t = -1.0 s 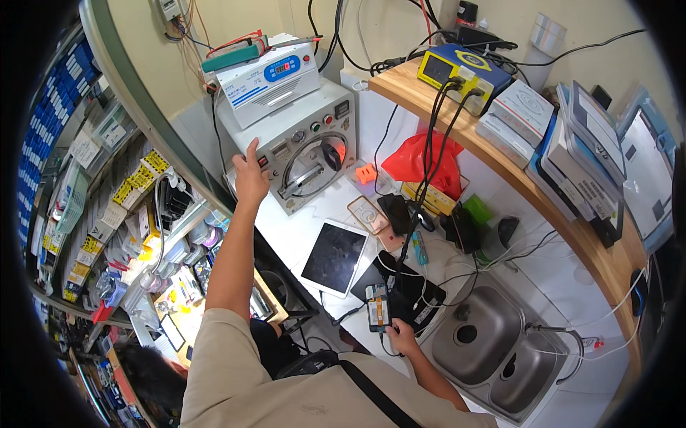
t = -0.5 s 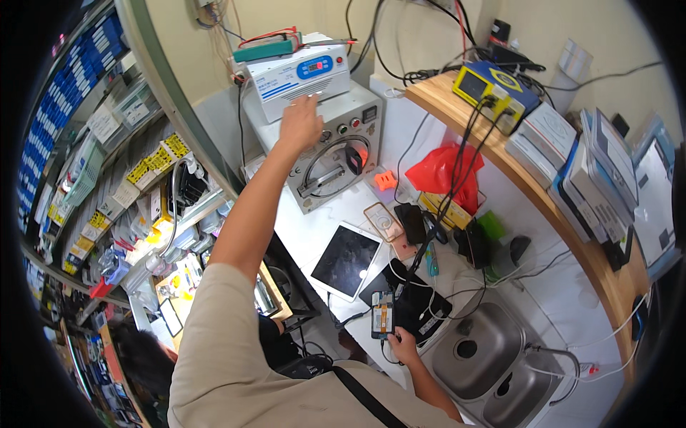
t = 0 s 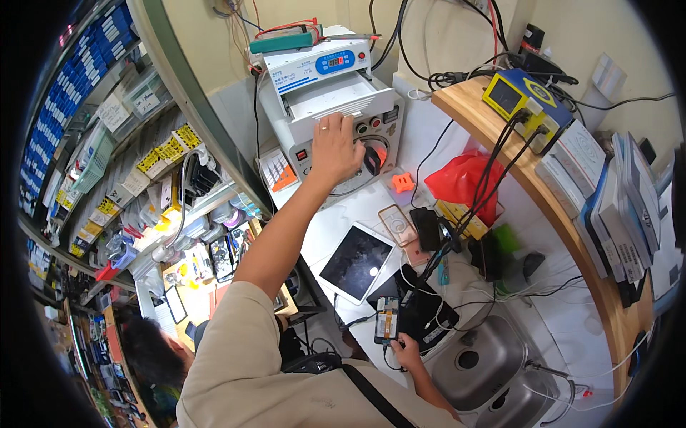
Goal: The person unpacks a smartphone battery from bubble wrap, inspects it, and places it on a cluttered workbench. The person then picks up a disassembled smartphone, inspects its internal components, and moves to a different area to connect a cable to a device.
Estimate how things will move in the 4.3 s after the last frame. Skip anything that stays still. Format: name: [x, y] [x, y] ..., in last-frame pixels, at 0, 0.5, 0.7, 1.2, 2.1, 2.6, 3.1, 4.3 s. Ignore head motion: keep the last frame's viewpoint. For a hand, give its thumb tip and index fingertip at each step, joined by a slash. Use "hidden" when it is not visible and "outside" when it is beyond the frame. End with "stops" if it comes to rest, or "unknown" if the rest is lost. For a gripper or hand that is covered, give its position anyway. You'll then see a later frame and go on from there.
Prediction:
disassembled smartphone: [387, 320] [383, 319] [383, 318] [385, 319] [391, 306] [392, 308] [384, 314] [346, 354]
white curing machine drawer: [339, 109] [321, 93] [329, 94] [329, 94] [329, 94] [329, 94] hidden hidden
black charging cable: [388, 364] [386, 362] [383, 358] [390, 361] [403, 345] [397, 350] [390, 354] [361, 410]
left hand: [358, 141]/[349, 120] [342, 123]/[325, 89] [342, 144]/[335, 110] [311, 376]/[322, 367] [322, 412]/[313, 407] [317, 410]/[312, 409] [307, 403]/[301, 402] [354, 394]/[348, 374]
right hand: [391, 343]/[396, 337] [388, 341]/[392, 335] [386, 340]/[391, 335] [393, 337]/[393, 332] [399, 318]/[404, 321] [399, 325]/[398, 323] [391, 333]/[393, 331] [365, 393]/[362, 382]

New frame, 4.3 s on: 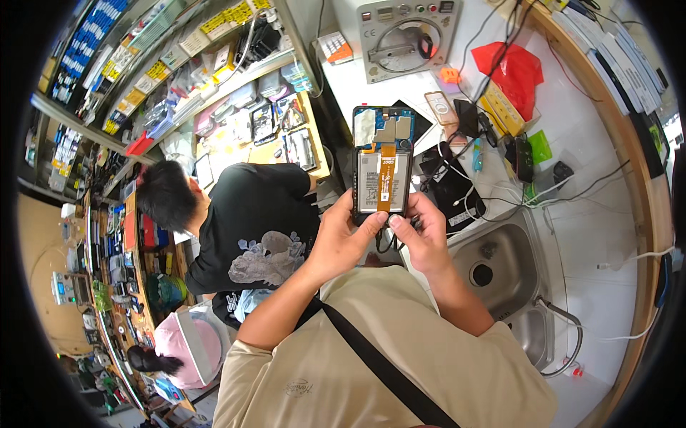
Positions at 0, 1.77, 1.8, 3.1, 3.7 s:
disassembled smartphone: [383, 164] [364, 183] [366, 184] [324, 187] [345, 181]
black charging cable: [383, 246] [374, 260] [375, 260] [384, 253] [394, 257]
left hand: [381, 218]/[378, 196] [363, 237]/[366, 214] [360, 237]/[365, 215] [351, 235]/[348, 217] [364, 231]/[364, 215]
right hand: [393, 219]/[391, 208] [382, 236]/[377, 229] [383, 236]/[377, 229] [363, 258]/[363, 254] [382, 239]/[377, 228]

